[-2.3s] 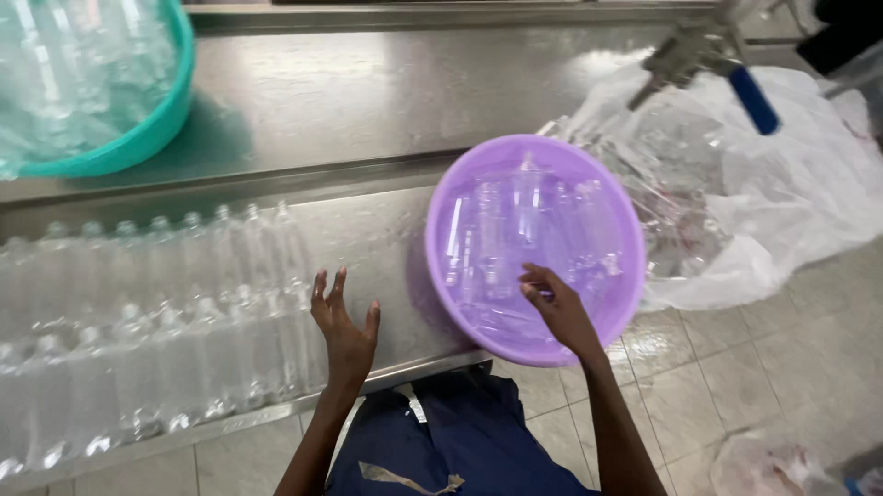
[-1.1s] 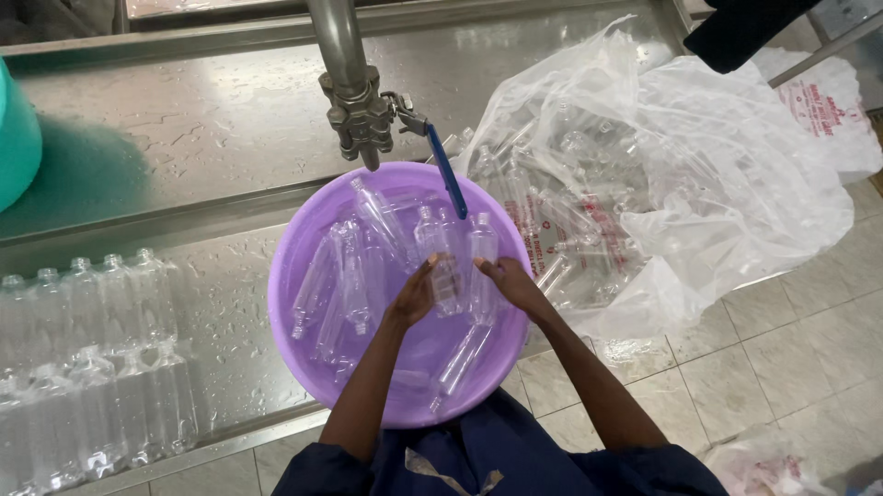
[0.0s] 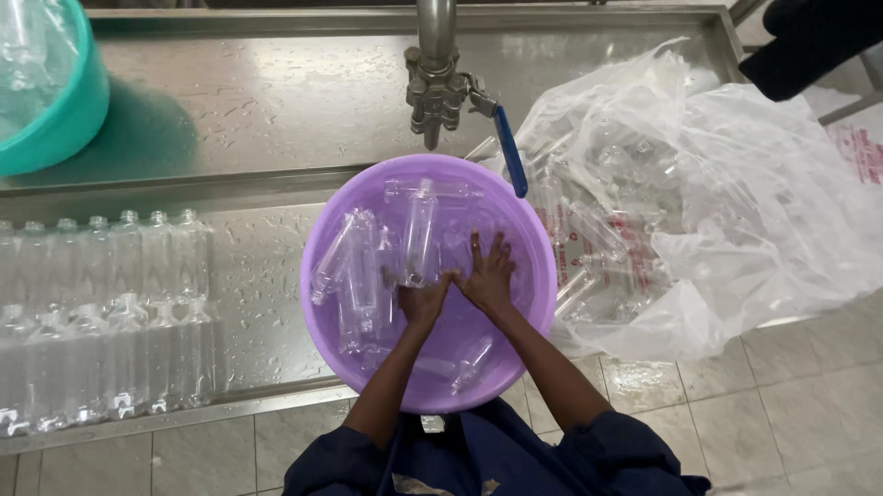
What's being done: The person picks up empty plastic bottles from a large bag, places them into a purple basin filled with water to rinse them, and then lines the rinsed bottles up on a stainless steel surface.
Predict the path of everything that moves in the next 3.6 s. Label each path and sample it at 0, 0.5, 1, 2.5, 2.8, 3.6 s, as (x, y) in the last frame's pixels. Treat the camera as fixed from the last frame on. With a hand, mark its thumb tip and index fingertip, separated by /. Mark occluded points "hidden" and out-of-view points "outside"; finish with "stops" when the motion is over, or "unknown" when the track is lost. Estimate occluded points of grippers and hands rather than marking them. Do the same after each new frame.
bunch of clear plastic bottles: (455, 269) (444, 262) (448, 263) (442, 263) (441, 262) (451, 289)
left hand: (452, 282)/(417, 272) (433, 266)/(406, 254) (429, 261)/(399, 254) (433, 254)/(401, 249) (423, 256)/(395, 248) (426, 259)/(402, 266)
right hand: (451, 274)/(475, 230) (447, 256)/(460, 226) (434, 256)/(449, 225) (436, 256)/(451, 222) (446, 266)/(451, 223) (471, 280)/(453, 266)

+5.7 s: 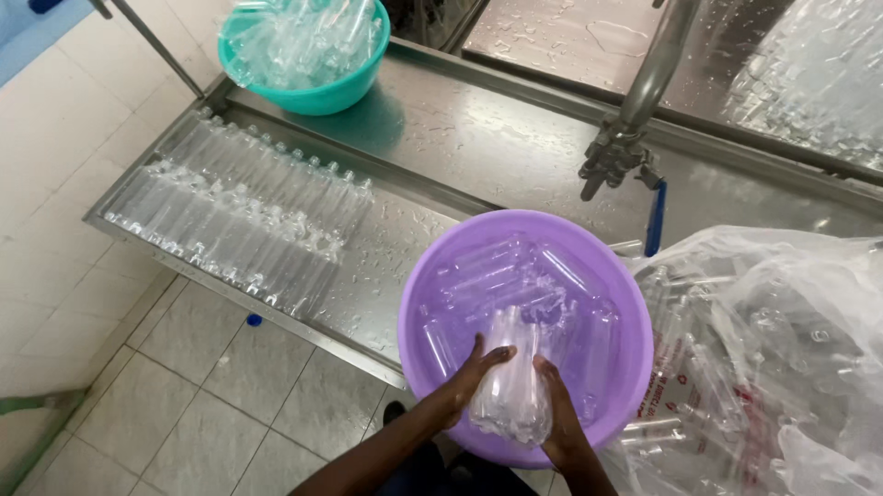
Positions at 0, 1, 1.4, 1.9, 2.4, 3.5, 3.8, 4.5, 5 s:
bunch of clear plastic bottles: (515, 379) (499, 413) (522, 400) (545, 392) (371, 278) (242, 142) (237, 143) stops
left hand: (511, 355)/(477, 335) (464, 355)/(505, 355) (515, 334)/(546, 348) (507, 317)/(544, 343) (336, 238)/(384, 243) (231, 138)/(222, 116) (220, 140)/(213, 122) (215, 144)/(201, 121) (242, 183)/(264, 189)
right hand: (546, 425)/(550, 377) (546, 418)/(549, 415) (497, 433)/(579, 384) (565, 340)/(600, 326) (387, 250)/(400, 257) (239, 132)/(282, 126) (234, 133)/(280, 130) (240, 164)/(273, 152) (473, 370)/(494, 368)

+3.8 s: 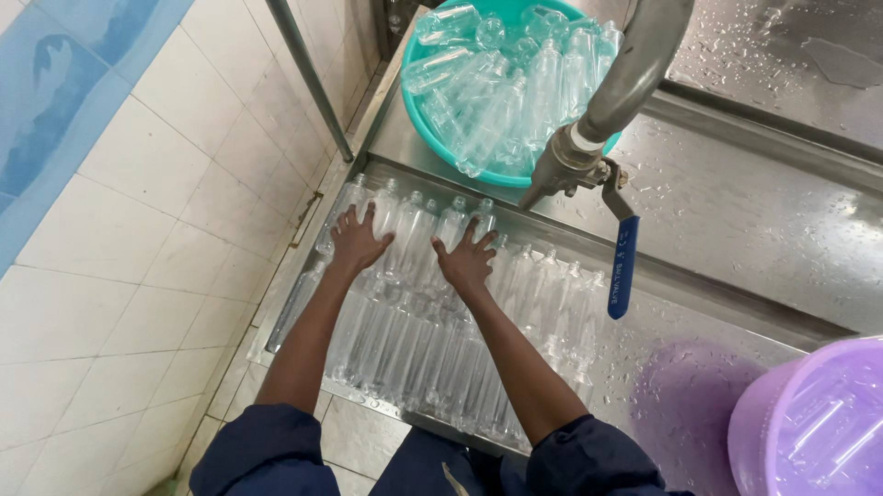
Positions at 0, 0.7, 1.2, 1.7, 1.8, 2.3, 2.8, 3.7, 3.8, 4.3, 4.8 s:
bunch of clear plastic bottles: hidden hidden (803, 421) (803, 421) (803, 421) (803, 421) (803, 421) (803, 421) (815, 428) (823, 451) (795, 434)
left hand: (395, 234)/(370, 205) (406, 249)/(378, 217) (533, 343)/(539, 336) (736, 475)/(735, 464) (768, 485)/(758, 470) (821, 436)/(826, 437) (836, 482)/(832, 470) (746, 407)/(746, 414) (764, 418)/(757, 419) outside/(849, 414) (814, 460)/(809, 404)
right hand: (433, 235)/(477, 220) (487, 297)/(509, 268) outside outside (879, 483)/outside outside outside (862, 472)/outside (845, 460)/outside (833, 484)/(873, 443) (823, 482)/(872, 443)

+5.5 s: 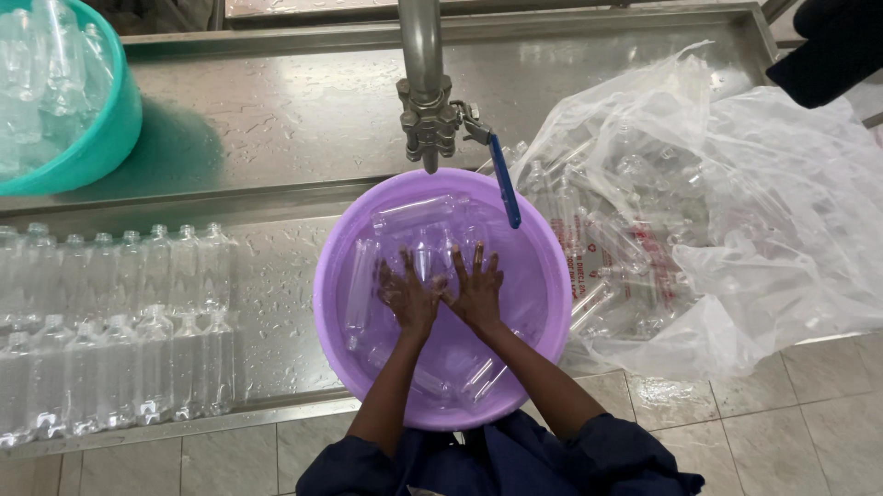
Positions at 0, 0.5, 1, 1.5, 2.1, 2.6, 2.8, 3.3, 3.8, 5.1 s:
bunch of clear plastic bottles: (444, 269) (439, 270) (436, 270) (434, 269) (435, 268) (436, 262) (436, 260) (428, 256) (441, 293) (450, 331)
left hand: (444, 277)/(404, 249) (438, 268)/(400, 248) (436, 268)/(398, 243) (437, 267)/(398, 241) (437, 266)/(399, 245) (431, 266)/(404, 261) (429, 272)/(409, 255) (432, 271)/(382, 243) (416, 284)/(415, 278) (438, 322)/(412, 314)
right hand: (439, 286)/(455, 248) (440, 276)/(449, 244) (441, 271)/(451, 241) (439, 269)/(448, 240) (438, 267)/(450, 238) (432, 275)/(470, 235) (431, 282)/(462, 236) (426, 280)/(464, 234) (468, 289)/(463, 261) (460, 332)/(455, 326)

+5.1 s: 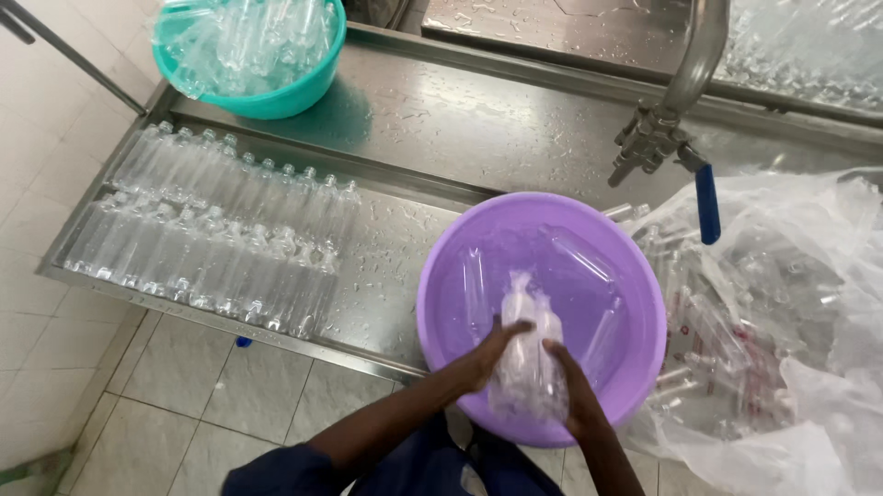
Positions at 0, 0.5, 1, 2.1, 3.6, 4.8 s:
bunch of clear plastic bottles: (528, 353) (516, 365) (518, 390) (566, 392) (316, 215) (283, 196)
left hand: (539, 332)/(503, 321) (524, 337)/(516, 335) (522, 350)/(501, 333) (534, 318)/(532, 315) (319, 199)/(318, 186) (287, 205)/(267, 178)
right hand: (552, 351)/(543, 346) (546, 360)/(533, 353) (541, 374)/(536, 364) (613, 364)/(555, 368) (313, 207)/(365, 200) (270, 213)/(310, 185)

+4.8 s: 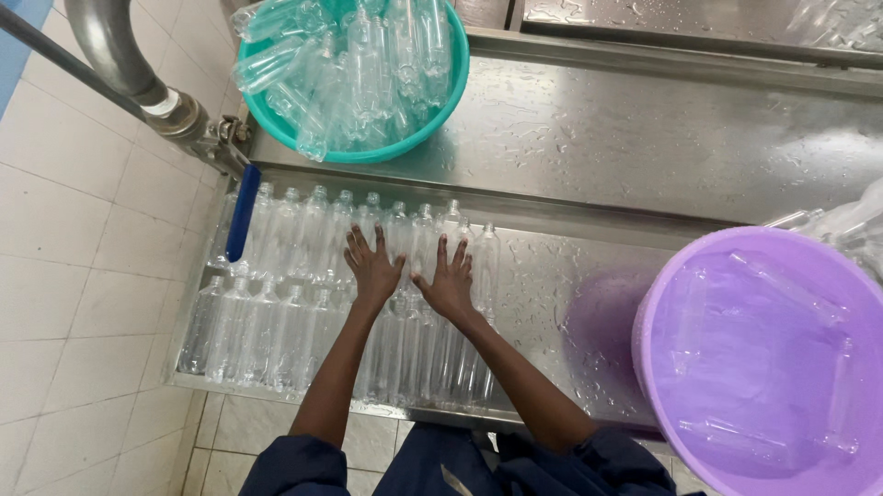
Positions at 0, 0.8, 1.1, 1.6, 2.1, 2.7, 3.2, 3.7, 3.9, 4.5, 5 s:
bunch of clear plastic bottles: (411, 251) (432, 255) stops
clear plastic bottle: (688, 317) (688, 317) (688, 317) (671, 300) (741, 395) (727, 375) (709, 358) (704, 338) (696, 328) (685, 312) (683, 307)
clear plastic bottle: (786, 287) (786, 287) (786, 287) (786, 287) (766, 280) (777, 315) (779, 329) (789, 326) (785, 317) (762, 299) (766, 295)
clear plastic bottle: (842, 390) (842, 390) (842, 390) (772, 318) (755, 313) (756, 331) (753, 341) (768, 330) (763, 323) (741, 305) (740, 300)
clear plastic bottle: (735, 441) (735, 441) (735, 441) (735, 441) (735, 441) (735, 441) (679, 355) (666, 320) (661, 314) (654, 299) (651, 295)
left hand: (406, 254)/(376, 226) (660, 341)/(645, 314) (678, 322)/(673, 282) (666, 332)/(637, 289) (708, 406)/(744, 374) (774, 449)/(716, 441) (748, 374)/(666, 363) (722, 349)/(674, 325) (711, 340)/(670, 320) (696, 319)/(662, 304) (686, 313)/(662, 300)
right hand: (409, 276)/(443, 235) (839, 432)/(859, 420) (803, 373)/(862, 347) (752, 330)/(762, 305) (733, 337)/(742, 291) (726, 345)/(752, 297) (721, 359)/(763, 316) (733, 347)/(780, 309) (726, 339)/(784, 305) (708, 325)/(762, 290) (707, 316)/(763, 286)

